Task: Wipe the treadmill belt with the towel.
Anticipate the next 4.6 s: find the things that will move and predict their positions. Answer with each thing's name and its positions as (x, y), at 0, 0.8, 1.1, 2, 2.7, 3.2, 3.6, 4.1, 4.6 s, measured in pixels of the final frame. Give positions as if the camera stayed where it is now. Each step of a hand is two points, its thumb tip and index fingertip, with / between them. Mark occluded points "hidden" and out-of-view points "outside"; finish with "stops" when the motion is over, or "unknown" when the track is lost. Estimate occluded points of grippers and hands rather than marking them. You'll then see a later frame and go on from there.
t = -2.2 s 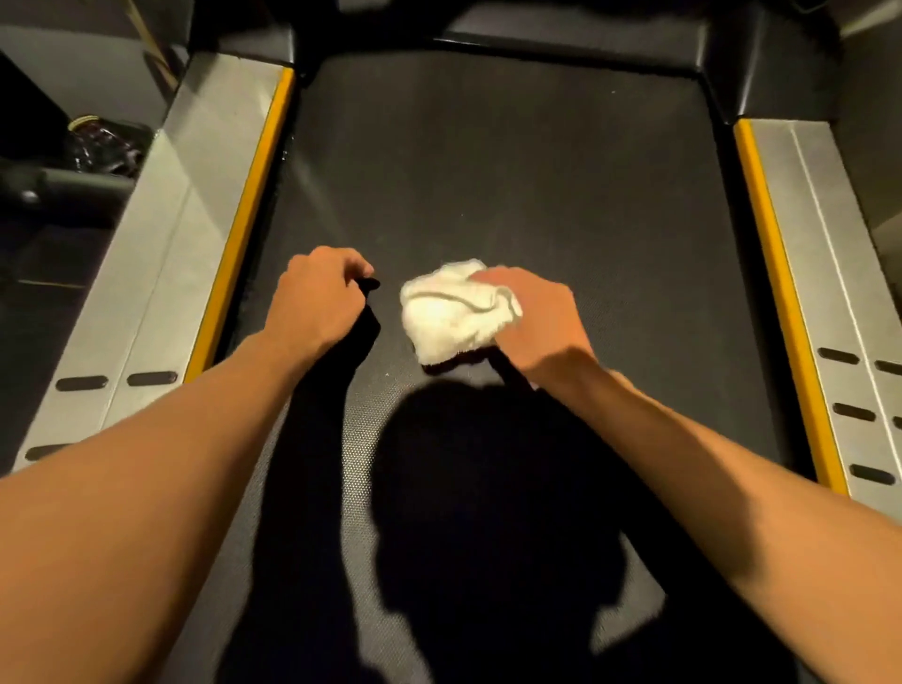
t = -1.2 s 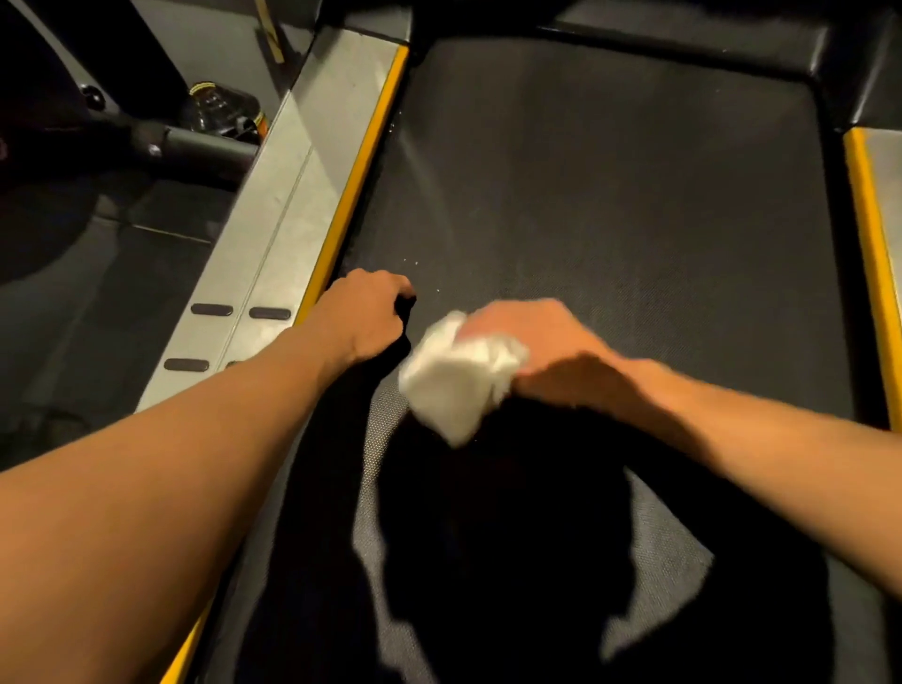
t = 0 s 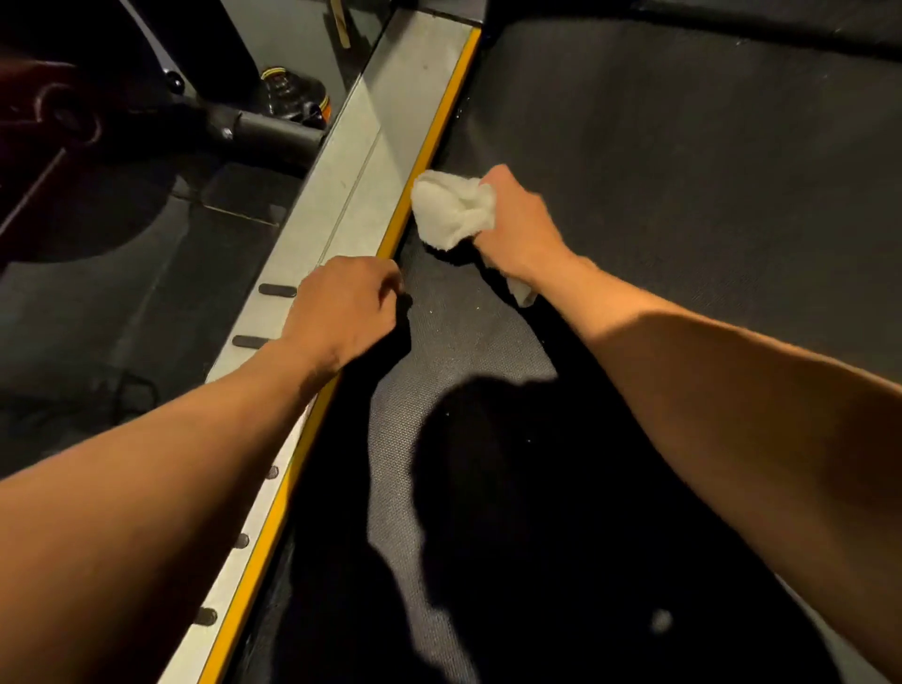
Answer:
white towel: (457, 213) (428, 392) (450, 310) (592, 330) (636, 462) (717, 461) (738, 449) (787, 482) (808, 477)
left hand: (387, 287)/(402, 284) (394, 292)/(412, 259) (382, 297)/(402, 272) (508, 323)/(531, 312) (590, 353)/(622, 333) (611, 363)/(638, 340) (662, 371)/(686, 339) (691, 389)/(689, 331) (703, 394)/(706, 327)
right hand: (482, 224)/(480, 202) (453, 385)/(426, 371) (481, 320)/(454, 292) (621, 336)/(597, 315) (683, 465)/(641, 429) (752, 457)/(718, 444) (760, 467)/(744, 448) (817, 515)/(805, 465) (831, 530)/(811, 485)

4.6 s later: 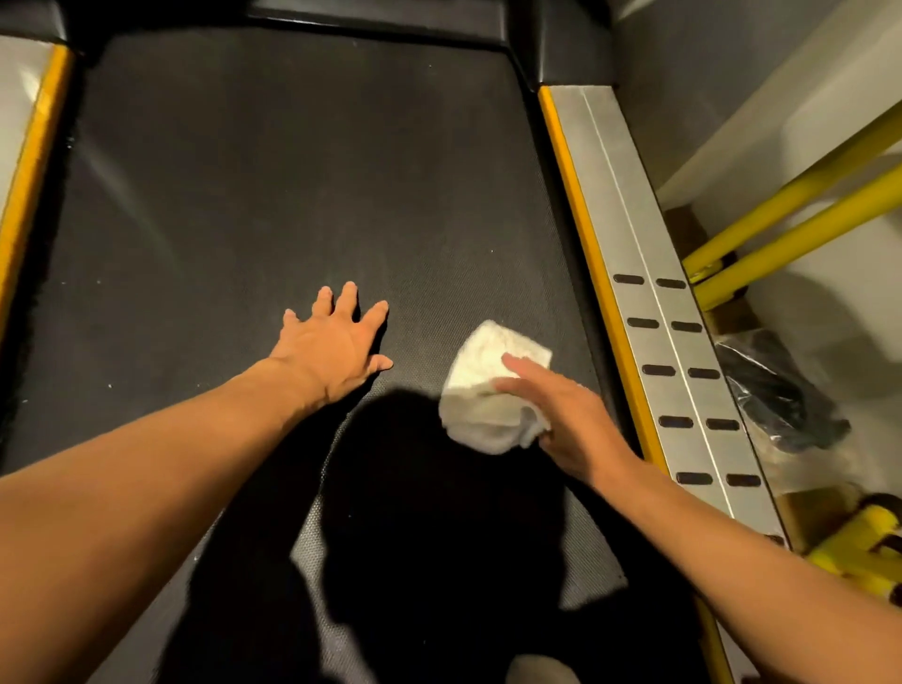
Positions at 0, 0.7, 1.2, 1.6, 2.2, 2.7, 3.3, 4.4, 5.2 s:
white towel: (492, 388) (513, 292) (498, 345) (502, 328) (410, 291) (307, 391) (161, 450) (76, 624) (232, 222)
left hand: (389, 354)/(381, 295) (356, 357)/(344, 310) (349, 363)/(341, 315) (295, 395)/(295, 348) (296, 400)/(291, 370) (204, 434)/(226, 403) (123, 475)/(125, 455) outside (102, 471)/(105, 444)
right hand: (516, 422)/(495, 394) (503, 316)/(515, 270) (508, 364)/(497, 338) (522, 349)/(503, 319) (427, 307)/(412, 297) (317, 416)/(300, 405) (185, 447)/(151, 419) (97, 603)/(55, 610) (233, 213)/(233, 205)

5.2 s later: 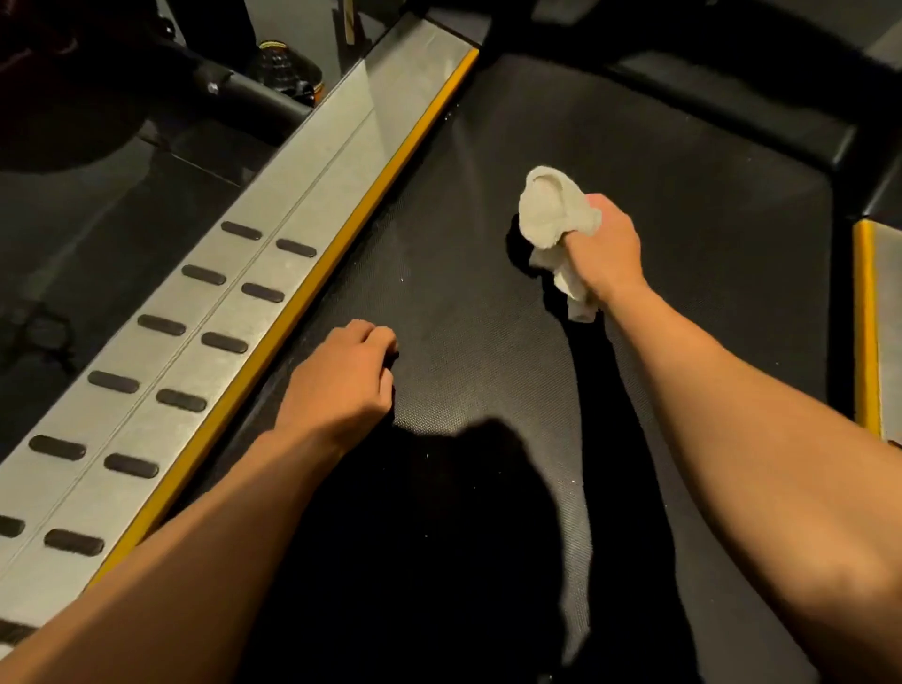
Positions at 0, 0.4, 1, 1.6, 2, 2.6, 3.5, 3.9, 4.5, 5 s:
white towel: (557, 223) (452, 416) (542, 419) (617, 437) (780, 354) (649, 466) (539, 556) (452, 384) (329, 425) (304, 428)
left hand: (391, 362)/(395, 344) (398, 360)/(407, 341) (457, 391)/(460, 361) (455, 440)/(471, 406) (507, 434)/(518, 410) (491, 450)/(497, 439) (456, 475)/(467, 437) (388, 445)/(381, 432) (254, 417)/(254, 395) (237, 424)/(247, 398)
right hand: (568, 217)/(563, 210) (473, 434)/(463, 429) (563, 434)/(538, 418) (641, 465)/(619, 420) (798, 355)/(793, 349) (663, 502)/(659, 453) (567, 607)/(563, 560) (475, 412)/(460, 382) (337, 473)/(311, 421) (303, 480)/(285, 430)

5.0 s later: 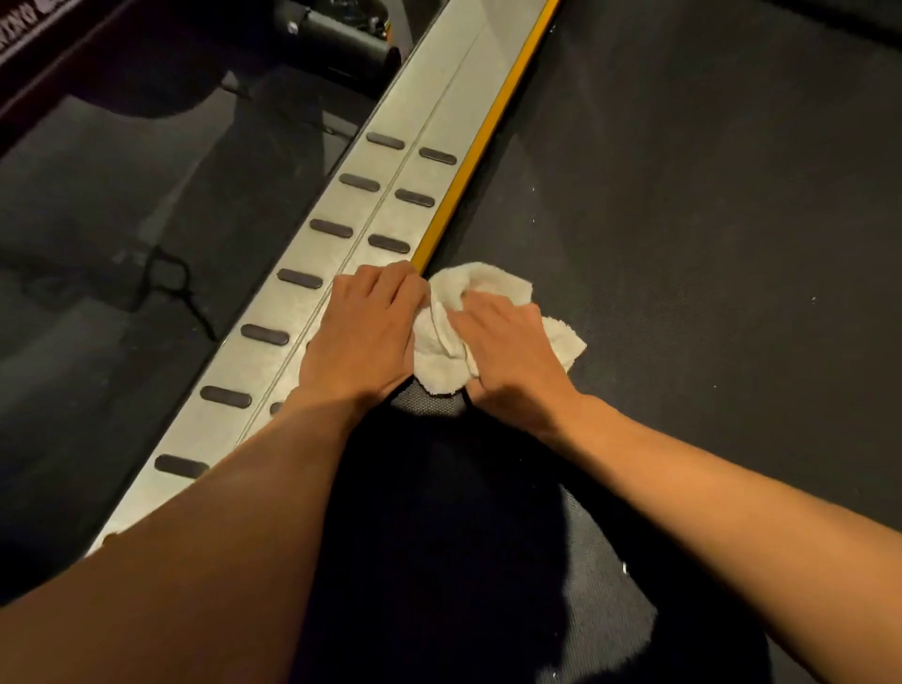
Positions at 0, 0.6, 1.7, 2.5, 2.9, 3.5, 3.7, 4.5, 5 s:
white towel: (468, 322) (525, 236) (492, 311) (662, 354) (722, 337) (808, 271) (619, 307) (713, 364) (676, 456)
left hand: (418, 313)/(417, 293) (396, 319)/(410, 289) (398, 336)/(415, 291) (457, 353)/(496, 295) (514, 386)/(536, 348) (533, 391)/(536, 349) (534, 385)/(534, 351) (523, 375)/(531, 357) (544, 416)/(558, 374)
right hand: (471, 369)/(449, 325) (550, 261)/(527, 233) (520, 334)/(500, 302) (688, 385)/(661, 352) (751, 370)/(721, 347) (821, 271)/(798, 275) (630, 322)/(615, 321) (725, 402)/(699, 369) (706, 504)/(677, 456)

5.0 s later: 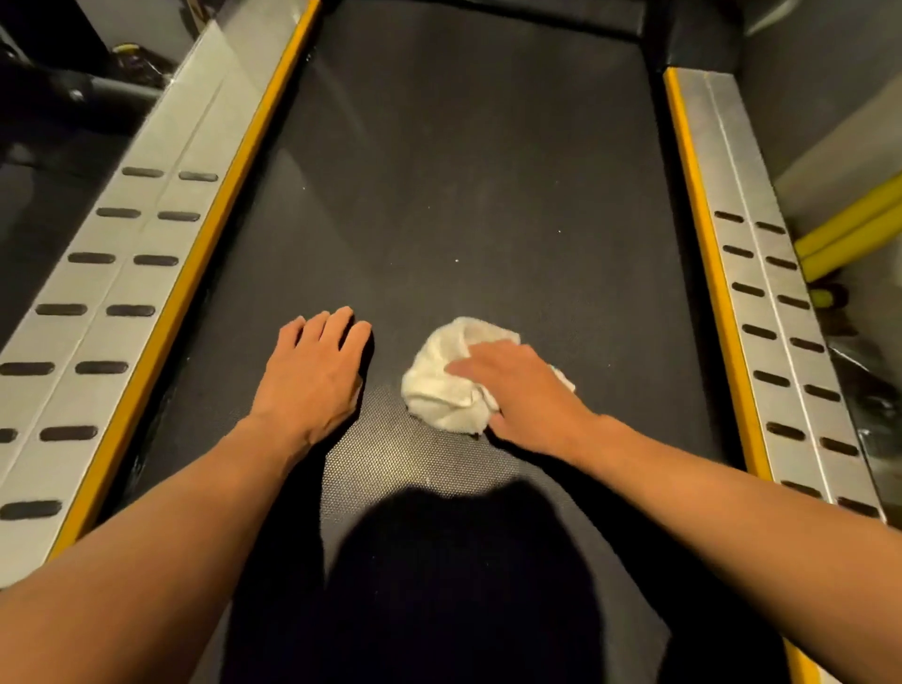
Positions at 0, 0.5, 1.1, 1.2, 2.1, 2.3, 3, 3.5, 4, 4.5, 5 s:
white towel: (455, 375) (450, 417) (542, 284) (506, 306) (558, 295) (528, 390) (602, 368) (583, 417) (540, 400) (454, 359) (399, 379)
left hand: (344, 376)/(349, 337) (385, 384)/(385, 345) (402, 373)/(394, 340) (403, 372)/(395, 341) (442, 373)/(431, 353) (480, 369)/(471, 346) (492, 385)/(487, 364) (490, 391)/(492, 357) (466, 392)/(472, 352) (392, 403)/(382, 381) (326, 416)/(322, 383)
right hand: (488, 408)/(455, 375) (499, 448)/(447, 415) (546, 312)/(536, 289) (514, 340)/(501, 317) (570, 314)/(550, 292) (554, 426)/(527, 386) (618, 411)/(594, 360) (589, 458)/(570, 404) (559, 442)/(531, 399) (480, 398)/(446, 362) (428, 419)/(399, 381)

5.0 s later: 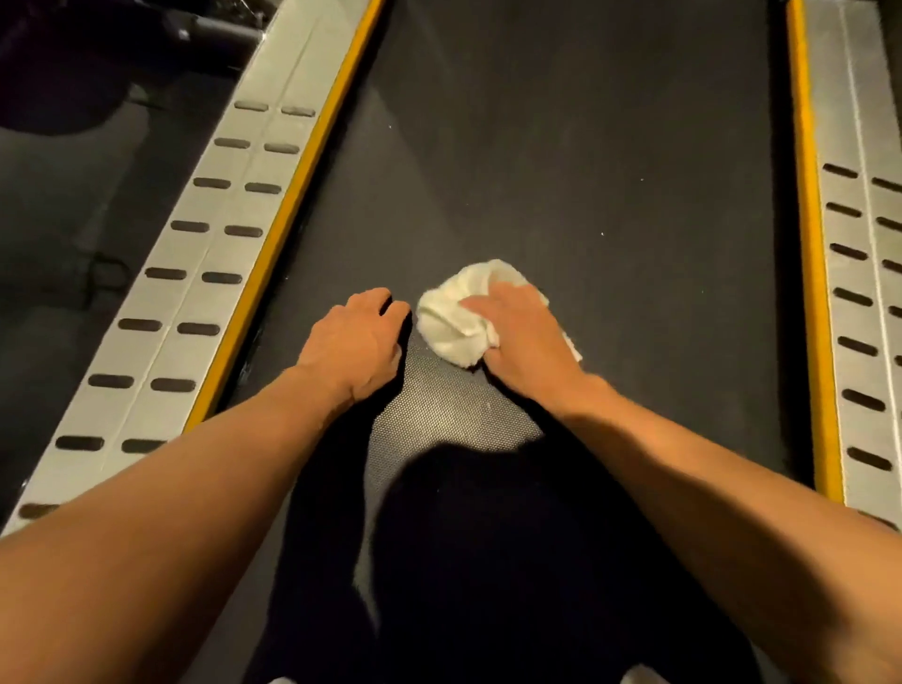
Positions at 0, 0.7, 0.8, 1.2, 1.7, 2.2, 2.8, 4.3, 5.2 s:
white towel: (469, 313) (515, 327) (529, 301) (469, 384) (423, 429) (392, 433) (389, 313) (296, 495) (399, 571)
left hand: (404, 338)/(400, 311) (405, 373)/(429, 331) (392, 383)/(430, 328) (379, 368)/(434, 328) (395, 382)/(431, 325) (303, 394)/(312, 381) (273, 418)/(306, 367) (243, 369)/(251, 385) (370, 468)/(364, 460)
right hand: (494, 352)/(469, 316) (538, 340)/(516, 334) (547, 316)/(527, 298) (495, 398)/(477, 398) (444, 431)/(429, 422) (416, 438)/(391, 420) (412, 335)/(405, 311) (341, 502)/(294, 482) (443, 597)/(403, 563)

